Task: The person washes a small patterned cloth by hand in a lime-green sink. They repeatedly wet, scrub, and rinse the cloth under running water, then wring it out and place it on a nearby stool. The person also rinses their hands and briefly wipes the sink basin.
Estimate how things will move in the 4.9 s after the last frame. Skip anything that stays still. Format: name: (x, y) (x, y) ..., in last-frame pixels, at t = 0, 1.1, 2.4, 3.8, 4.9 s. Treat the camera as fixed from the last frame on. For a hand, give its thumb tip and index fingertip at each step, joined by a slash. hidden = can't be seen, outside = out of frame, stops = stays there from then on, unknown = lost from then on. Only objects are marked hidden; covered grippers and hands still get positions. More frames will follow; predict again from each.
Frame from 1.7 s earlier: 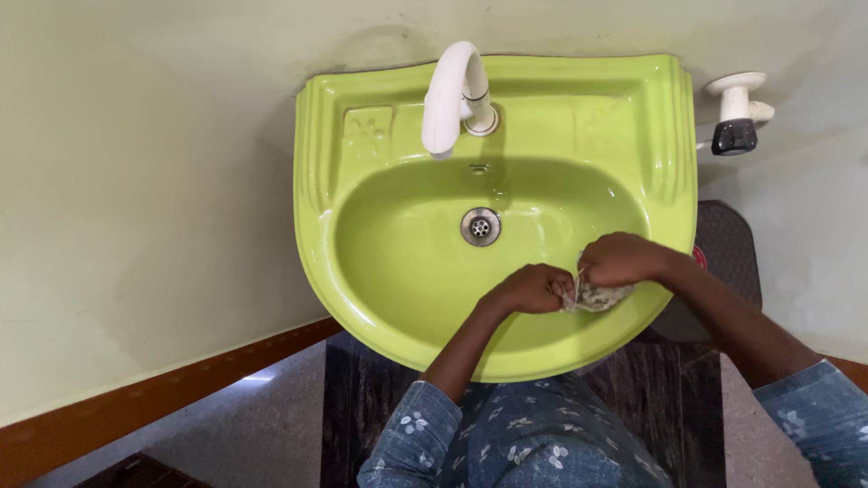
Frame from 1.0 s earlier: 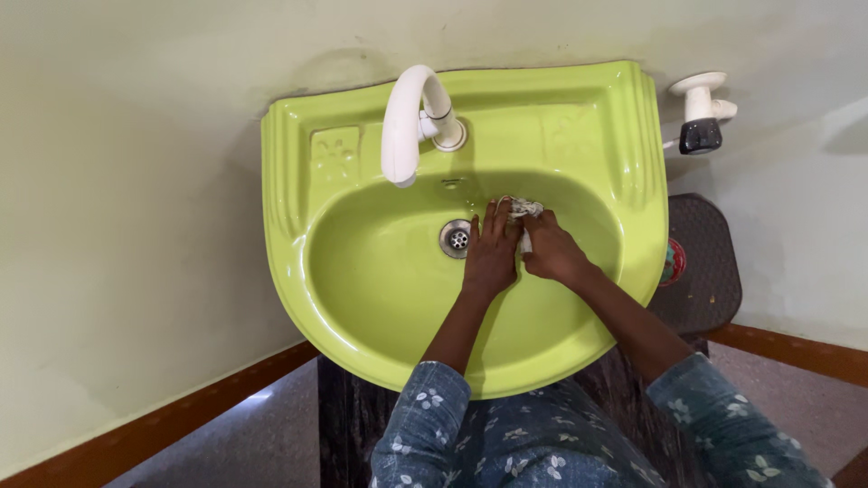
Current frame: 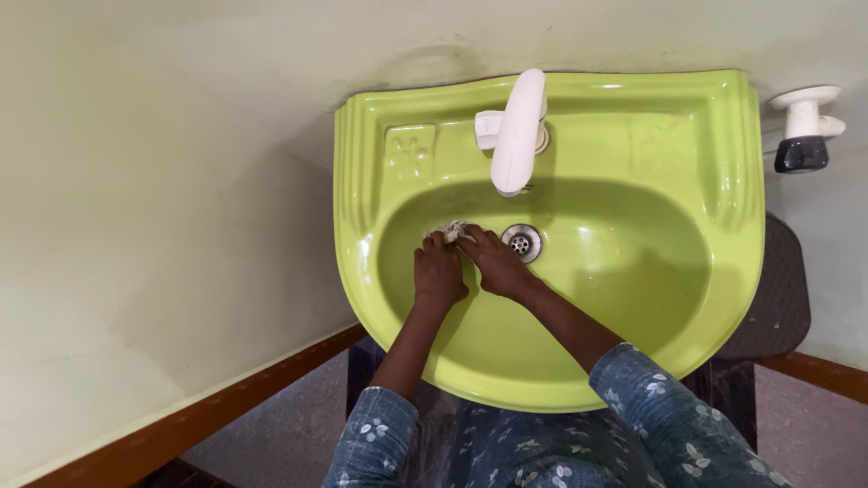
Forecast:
small patterned cloth: (453, 232) (498, 241) (440, 204) (641, 187) (445, 156)
left hand: (456, 287)/(444, 254) (497, 288)/(494, 267) (450, 254)/(429, 205) (614, 238)/(635, 185) (435, 210)/(413, 167)
right hand: (489, 272)/(457, 240) (522, 271)/(508, 246) (425, 261)/(433, 215) (590, 238)/(626, 201) (460, 219)/(439, 171)

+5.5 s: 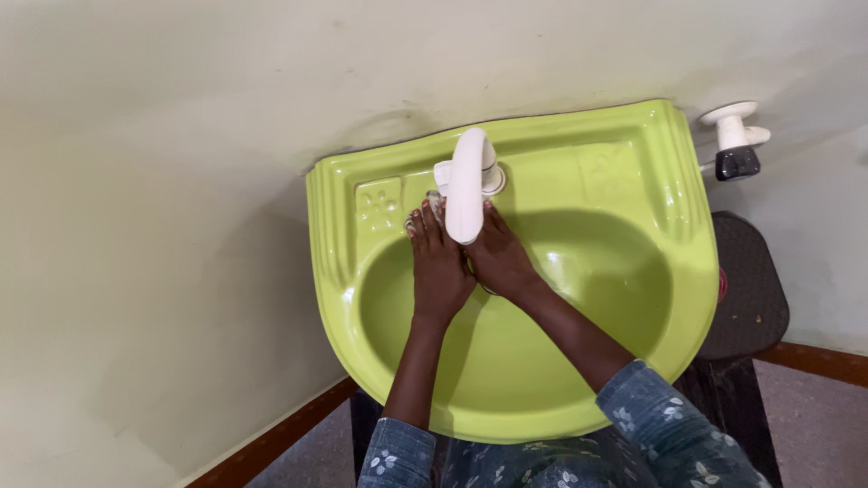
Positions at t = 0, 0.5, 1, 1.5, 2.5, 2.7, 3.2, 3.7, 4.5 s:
small patterned cloth: (433, 206) (523, 193) (591, 193) (645, 237) (586, 345) (549, 362) (500, 356) (480, 365) (446, 289)
left hand: (464, 252)/(440, 204) (529, 248)/(518, 192) (596, 250)/(600, 189) (638, 289)/(640, 224) (581, 367)/(593, 345) (549, 378)/(555, 362) (502, 378)/(500, 363) (460, 372)/(473, 363) (466, 325)/(435, 290)
right hand: (461, 250)/(452, 213) (545, 234)/(525, 196) (626, 222)/(608, 198) (686, 260)/(667, 249) (618, 391)/(611, 382) (580, 396)/(570, 386) (528, 396)/(514, 385) (512, 383)/(491, 375) (470, 332)/(445, 294)

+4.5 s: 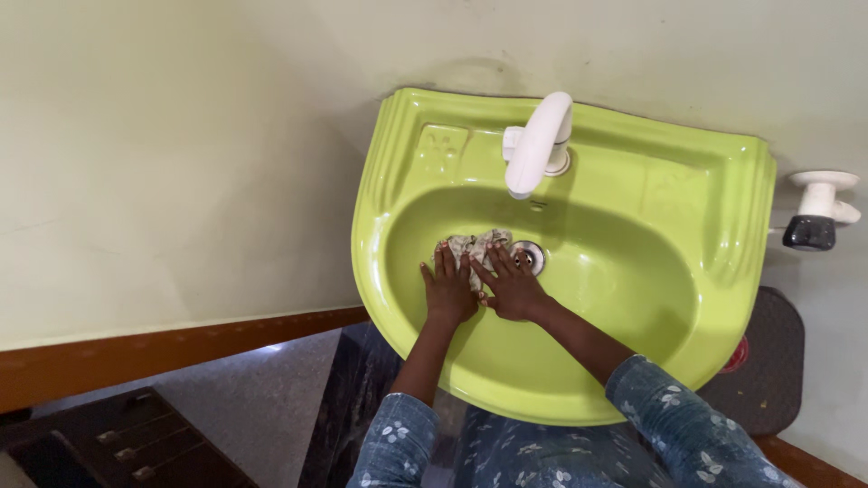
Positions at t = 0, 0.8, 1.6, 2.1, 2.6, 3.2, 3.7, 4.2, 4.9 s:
small patterned cloth: (473, 253) (496, 244) (532, 267) (494, 167) (579, 170) (624, 154) (613, 153) (675, 163) (704, 215)
left hand: (481, 294)/(462, 251) (497, 286)/(494, 247) (518, 301)/(529, 285) (504, 219)/(509, 183) (562, 219)/(575, 189) (621, 202)/(612, 167) (604, 202)/(608, 165) (661, 210)/(673, 175) (690, 266)/(704, 224)
right hand: (482, 301)/(472, 257) (521, 272)/(502, 253) (549, 289)/(540, 285) (546, 204)/(533, 184) (610, 208)/(596, 181) (636, 200)/(630, 168) (630, 192)/(619, 168) (685, 207)/(684, 179) (734, 276)/(708, 241)

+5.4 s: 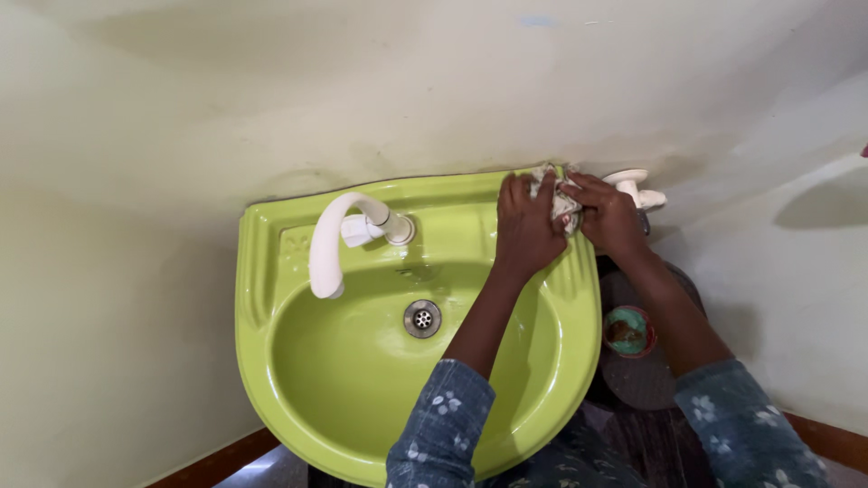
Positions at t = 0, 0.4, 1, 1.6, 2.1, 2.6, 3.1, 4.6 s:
small patterned cloth: (556, 195) (564, 176) (573, 259) (564, 374) (506, 447) (399, 465) (318, 453) (251, 309)
left hand: (561, 219)/(550, 173) (571, 206)/(567, 160) (574, 311)/(580, 262) (553, 428)/(565, 383) outside/(507, 456) outside/(395, 479) outside/(305, 465) (269, 342)/(242, 321)
right hand: (583, 207)/(562, 183) (587, 206)/(571, 173) (610, 295)/(587, 277) (611, 401)/(568, 387) (560, 472)/(512, 458) (439, 484)/(402, 487) (343, 485)/(309, 461) (266, 342)/(240, 321)

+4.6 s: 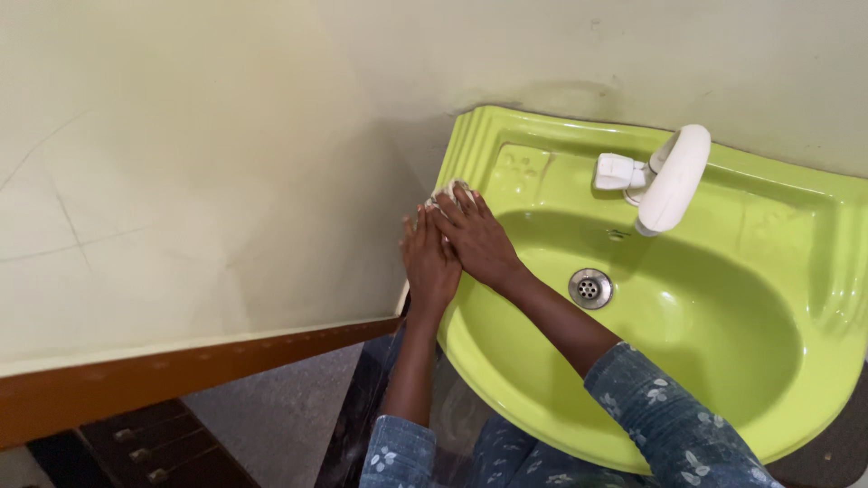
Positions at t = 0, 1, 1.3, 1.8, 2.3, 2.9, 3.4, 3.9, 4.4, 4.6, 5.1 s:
small patterned cloth: (446, 198) (508, 127) (522, 147) (571, 167) (580, 172) (554, 179) (539, 201) (644, 179) (622, 178) (615, 176) (585, 211)
left hand: (447, 238)/(428, 206) (497, 163)/(499, 124) (515, 180)/(520, 146) (567, 199)/(570, 159) (582, 207)/(591, 172) (527, 226)/(545, 191) (516, 223)/(531, 186) (636, 184)/(662, 142) (636, 176)/(630, 156) (631, 182)/(624, 165) (604, 215)/(589, 199)
right hand: (446, 237)/(433, 204) (519, 174)/(508, 131) (536, 192)/(530, 152) (588, 251)/(582, 195) (613, 264)/(608, 202) (565, 244)/(554, 201) (553, 237)/(554, 220) (612, 223)/(658, 202) (590, 215)/(618, 196) (595, 217)/(623, 194) (600, 236)/(608, 226)

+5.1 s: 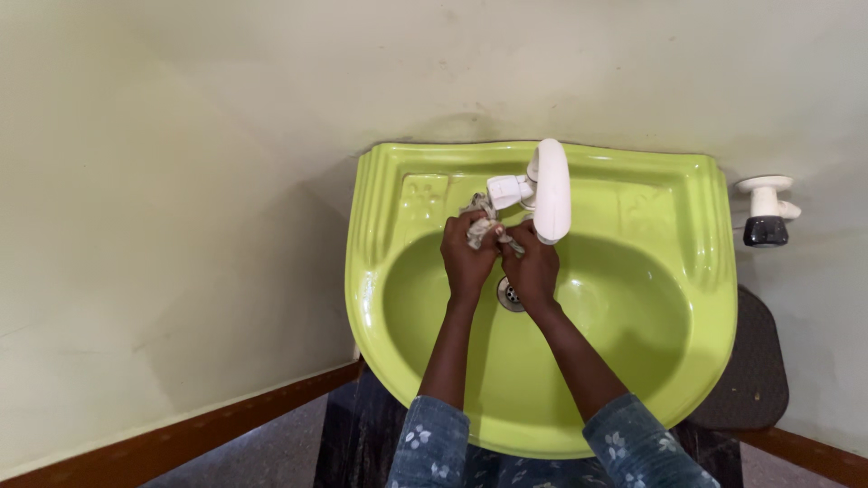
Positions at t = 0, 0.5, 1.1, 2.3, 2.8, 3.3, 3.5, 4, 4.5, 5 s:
small patterned cloth: (484, 226) (530, 229) (516, 189) (529, 157) (541, 177) (539, 190) (538, 192) (543, 204) (538, 208) (531, 209)
left hand: (500, 227)/(484, 216) (517, 254)/(516, 205) (540, 216)/(521, 194) (527, 187)/(516, 158) (527, 218)/(524, 185) (519, 215)/(517, 211) (518, 223)/(515, 219) (519, 248)/(512, 231) (530, 257)/(514, 228) (520, 260)/(503, 242)
right hand: (505, 246)/(508, 235) (580, 215)/(584, 194) (530, 203)/(541, 177) (532, 175)/(526, 138) (566, 197)/(541, 161) (540, 230)/(537, 196) (537, 235)/(538, 206) (547, 248)/(549, 234) (565, 257)/(548, 235) (557, 248)/(563, 239)

